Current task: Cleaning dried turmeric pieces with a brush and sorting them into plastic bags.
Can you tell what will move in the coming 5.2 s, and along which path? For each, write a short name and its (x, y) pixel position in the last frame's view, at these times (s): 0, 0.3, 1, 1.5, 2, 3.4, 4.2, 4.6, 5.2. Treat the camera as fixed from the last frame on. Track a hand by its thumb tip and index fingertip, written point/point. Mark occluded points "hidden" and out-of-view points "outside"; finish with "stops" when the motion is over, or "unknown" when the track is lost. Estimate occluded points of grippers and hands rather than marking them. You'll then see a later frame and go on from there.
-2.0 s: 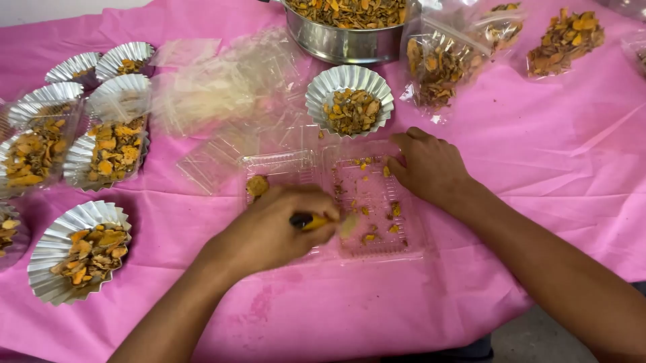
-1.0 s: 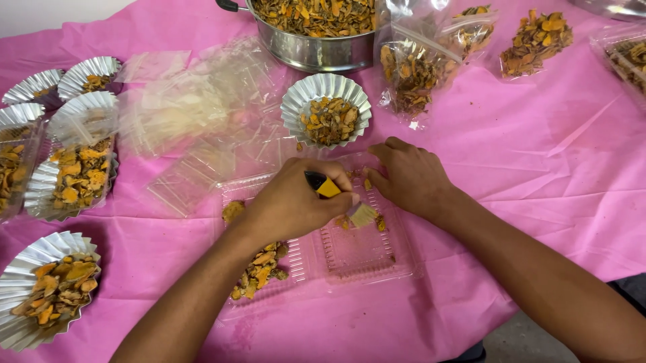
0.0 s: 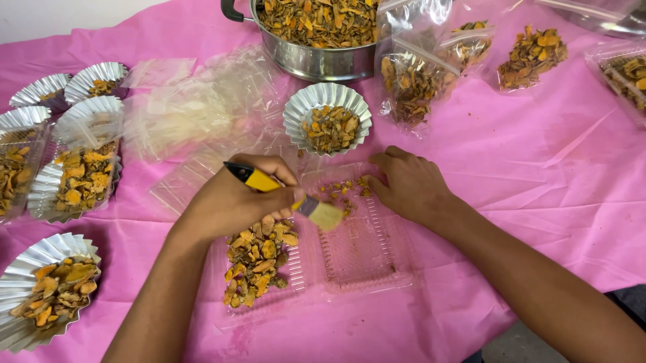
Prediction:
yellow-handled brush: (284, 195) (299, 181) (267, 224) (269, 229) (272, 231) (264, 233) (269, 241) (262, 231) (258, 230)
small pinch of dried turmeric: hidden hidden hidden hidden hidden (345, 193) (348, 195) (339, 130) hidden
left hand: (298, 199)/(302, 193) (312, 182)/(318, 177) (281, 217)/(279, 220) (285, 222)/(281, 223) (290, 224)/(286, 224) (282, 229)/(277, 222) (285, 239)/(278, 229) (275, 223)/(272, 220) (268, 229)/(269, 218)
right hand: (370, 178)/(371, 165) (370, 180)/(372, 167) (344, 216)/(316, 192) (342, 210)/(329, 201) (344, 216)/(337, 213) (343, 198)/(334, 195) (346, 198)/(337, 190) (339, 127)/(336, 131) (366, 174)/(365, 171)

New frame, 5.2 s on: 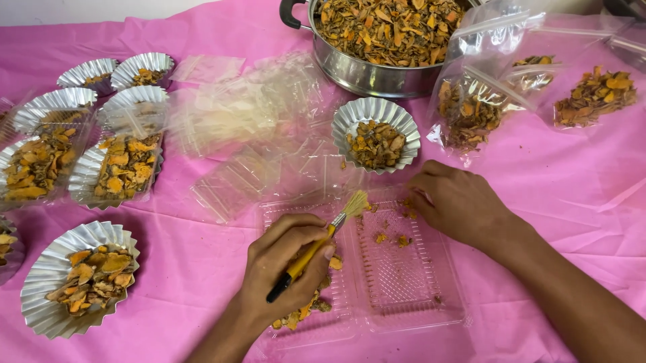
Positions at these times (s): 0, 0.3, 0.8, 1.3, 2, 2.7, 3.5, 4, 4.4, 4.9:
yellow-handled brush: (318, 246) (342, 274) (381, 236) (360, 251) (381, 219) (398, 223) (378, 230) (370, 229) (371, 230) (367, 226)
left hand: (329, 246)/(330, 234) (351, 275)/(358, 270) (387, 245)/(395, 239) (366, 259)/(373, 260) (385, 226)/(377, 229) (407, 226)/(399, 228) (383, 235)/(379, 235) (377, 232)/(370, 236) stops
right hand: (414, 194)/(410, 191) (416, 188)/(411, 172) (413, 193)/(410, 191) (413, 192)/(410, 186) (415, 197)/(411, 190) (415, 196)/(413, 193) (410, 221)/(400, 212) (407, 215)/(401, 213) (420, 219)/(407, 219) (406, 209)/(408, 213)

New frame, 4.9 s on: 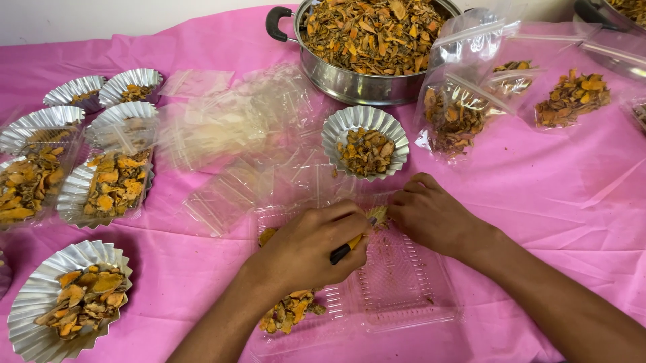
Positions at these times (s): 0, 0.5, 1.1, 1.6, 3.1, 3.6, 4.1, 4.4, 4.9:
yellow-handled brush: (358, 236) (343, 225) (341, 219) (337, 221) (355, 223) (319, 192) (309, 192) (311, 194) (323, 209)
small pinch of dried turmeric: hidden (393, 201) (402, 198) (395, 192) (394, 196) (406, 189) (368, 140) hidden hidden
left hand: (365, 239)/(359, 244) (353, 226)/(353, 231) (349, 220)/(344, 225) (343, 217)/(341, 222) (355, 227)/(351, 233) (319, 186)/(321, 189) (315, 183)/(312, 186) (317, 186)/(316, 189) (336, 202)/(330, 206)
right hand: (398, 216)/(400, 219) (396, 210)/(396, 209) (398, 208)/(393, 198) (395, 202)/(388, 191) (395, 202)/(389, 196) (406, 194)/(400, 181) (370, 150)/(364, 135) (373, 145)/(381, 152) (411, 225)/(417, 224)

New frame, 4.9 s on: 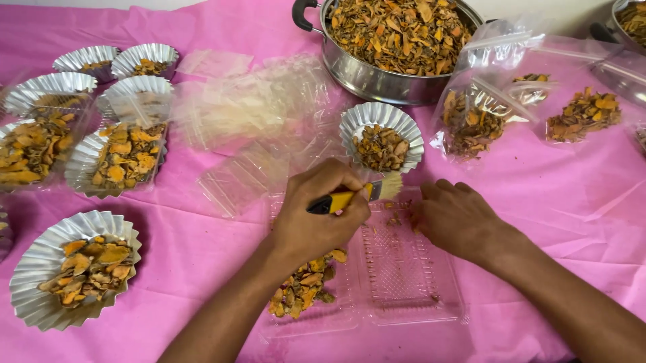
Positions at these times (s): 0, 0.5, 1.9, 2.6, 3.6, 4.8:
yellow-handled brush: (354, 197) (365, 207) (359, 199) (362, 204) (368, 211) (354, 193)
left hand: (368, 191)/(362, 194) (372, 203)/(368, 207) (366, 192)/(364, 198) (369, 199)/(363, 208) (366, 210)/(371, 217) (357, 191)/(359, 194)
right hand: (423, 224)/(427, 224) (415, 223)/(425, 222) (418, 183)/(413, 179) (424, 239)/(415, 215) (410, 221)/(413, 223) (403, 139)/(389, 128)

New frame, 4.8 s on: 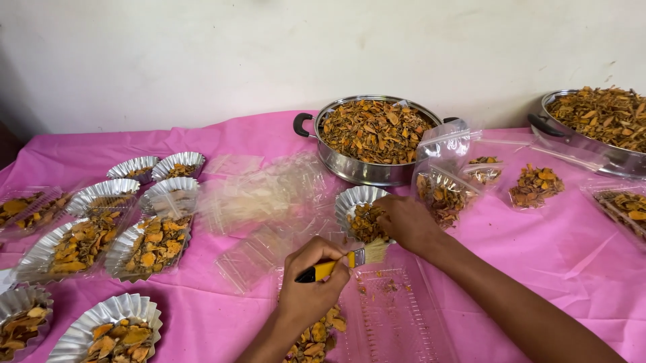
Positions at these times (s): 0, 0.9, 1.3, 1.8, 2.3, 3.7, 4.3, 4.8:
yellow-handled brush: (340, 264) (347, 277) (348, 277) (352, 276) (341, 271) (331, 275) (370, 350) (307, 338)
left hand: (343, 262)/(344, 265) (348, 278)/(342, 284) (351, 278)/(344, 285) (351, 276)/(348, 282) (343, 270)/(346, 273) (333, 274)/(328, 280) outside outside/(320, 334)
right hand: (385, 217)/(373, 208) (388, 286)/(393, 290) (387, 286)/(390, 287) (393, 265)/(386, 262) (374, 209)/(375, 204) (404, 273)/(403, 272) (405, 271)/(413, 270) (402, 241)/(390, 237)

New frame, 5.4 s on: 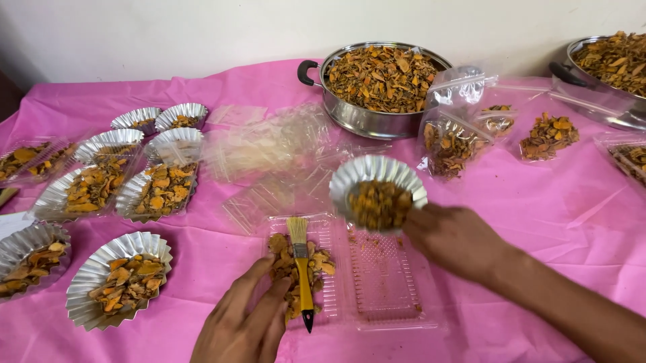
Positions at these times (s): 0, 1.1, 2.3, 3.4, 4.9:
fluted metal tin of turmeric pieces: (378, 195) (396, 263) stops
clear zip bag: hidden (286, 191) (384, 170) (426, 209) (411, 211)
left hand: (281, 308)/(286, 281) (260, 185)/(258, 186) (378, 151)/(381, 140) (455, 221)/(445, 210) (401, 243)/(399, 226)
right hand: (424, 231)/(417, 238) (428, 185)/(434, 190) (402, 233)/(402, 129) (415, 216)/(436, 181) (465, 216)/(476, 223)

